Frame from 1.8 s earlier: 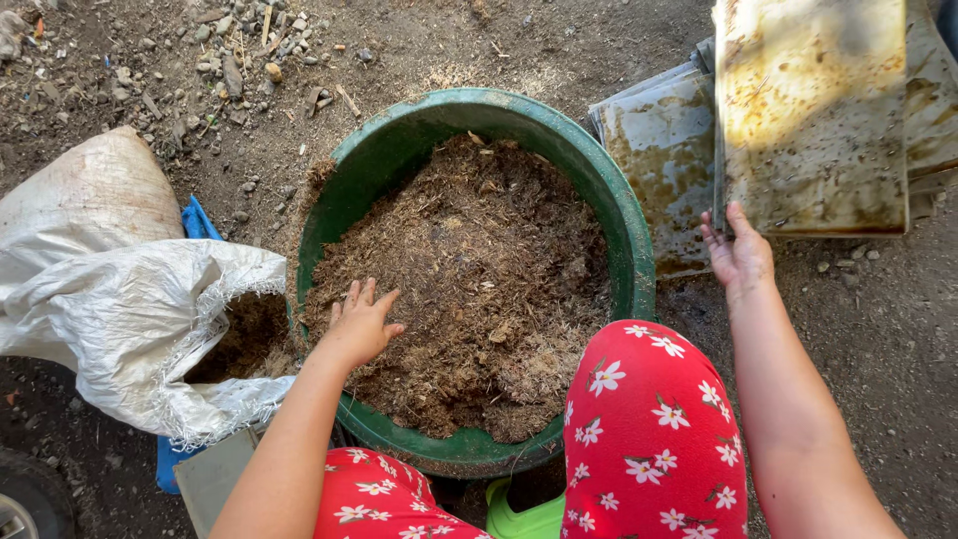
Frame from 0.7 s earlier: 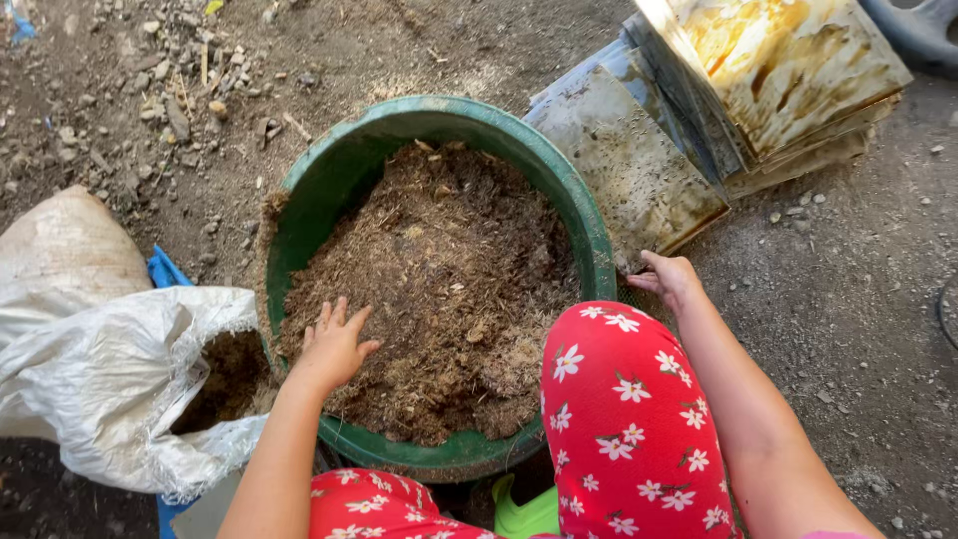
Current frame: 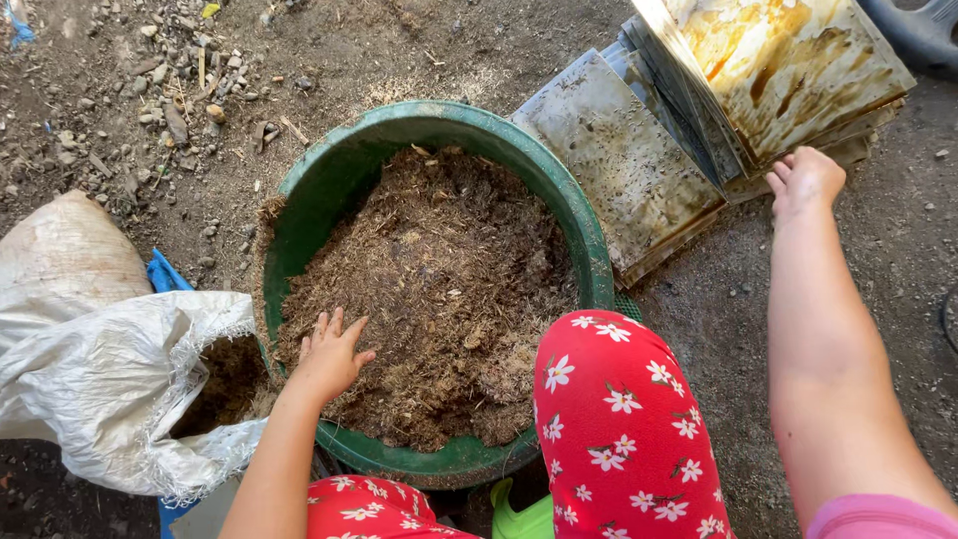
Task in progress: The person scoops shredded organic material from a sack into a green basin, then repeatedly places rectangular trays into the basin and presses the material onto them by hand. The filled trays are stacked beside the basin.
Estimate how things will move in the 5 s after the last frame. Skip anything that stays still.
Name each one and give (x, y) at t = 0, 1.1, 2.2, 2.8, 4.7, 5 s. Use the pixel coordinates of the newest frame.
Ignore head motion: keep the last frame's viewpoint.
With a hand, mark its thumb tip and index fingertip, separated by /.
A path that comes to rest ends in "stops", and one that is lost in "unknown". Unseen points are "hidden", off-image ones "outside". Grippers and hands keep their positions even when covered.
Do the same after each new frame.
bunch of brown-stained metal trays: (789, 67) (768, 76) (714, 96) (634, 169) stops
left hand: (372, 352)/(363, 315) (376, 350)/(367, 312) (377, 349)/(367, 311) (377, 348)/(368, 310) (325, 364)/(310, 326) (268, 354)/(240, 322)
right hand: (802, 137)/(803, 138) (720, 158)/(721, 166) (685, 181)/(686, 176) (650, 261)/(651, 260) unknown

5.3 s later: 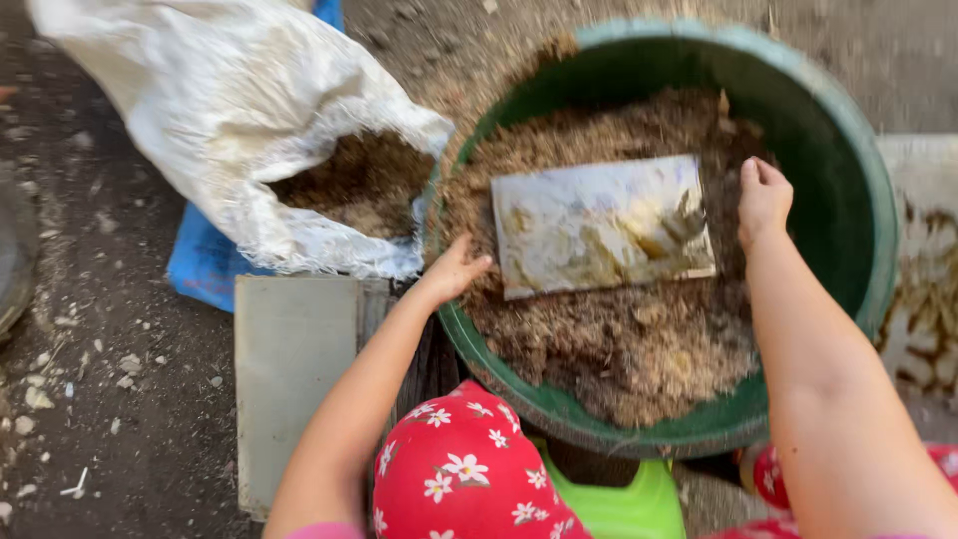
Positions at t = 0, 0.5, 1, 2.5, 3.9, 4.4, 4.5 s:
rectangular metal tray: (602, 226) (601, 233) (605, 228) (607, 248) (609, 237) (610, 227) (611, 225)
left hand: (490, 255)/(467, 231) (489, 266)/(476, 255) (502, 263)/(484, 252) (537, 316)/(537, 304) (524, 299)/(523, 289) (527, 276)/(527, 262) (525, 276)/(522, 261)
right hand: (745, 147)/(744, 146) (660, 343)/(717, 314) (643, 393)/(664, 332) (629, 242)/(656, 210) (741, 256)/(784, 244) (619, 360)/(654, 338) (606, 395)/(634, 342)

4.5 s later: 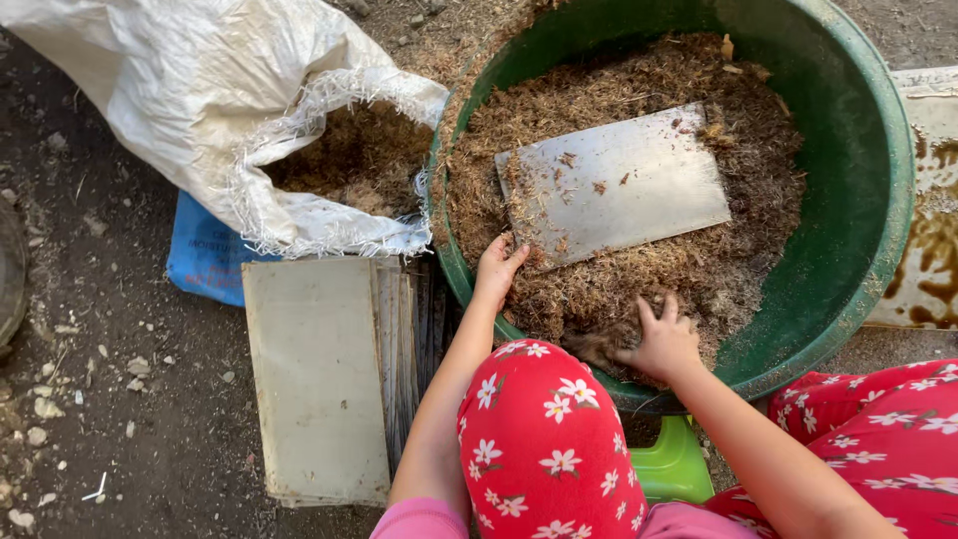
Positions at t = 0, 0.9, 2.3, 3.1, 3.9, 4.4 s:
rectangular metal tray: (614, 184) (633, 195) (609, 203) (602, 191) (585, 227) (609, 204)
left hand: (530, 244)/(525, 228) (542, 288)/(530, 272) (508, 272)/(502, 275) (523, 261)/(512, 247) (512, 305)/(491, 292) (528, 286)/(509, 272)
right hand: (620, 355)/(644, 301) (540, 264)/(508, 240) (688, 210)/(708, 185) (599, 300)/(606, 257) (690, 145)/(704, 127) (553, 241)/(558, 202)

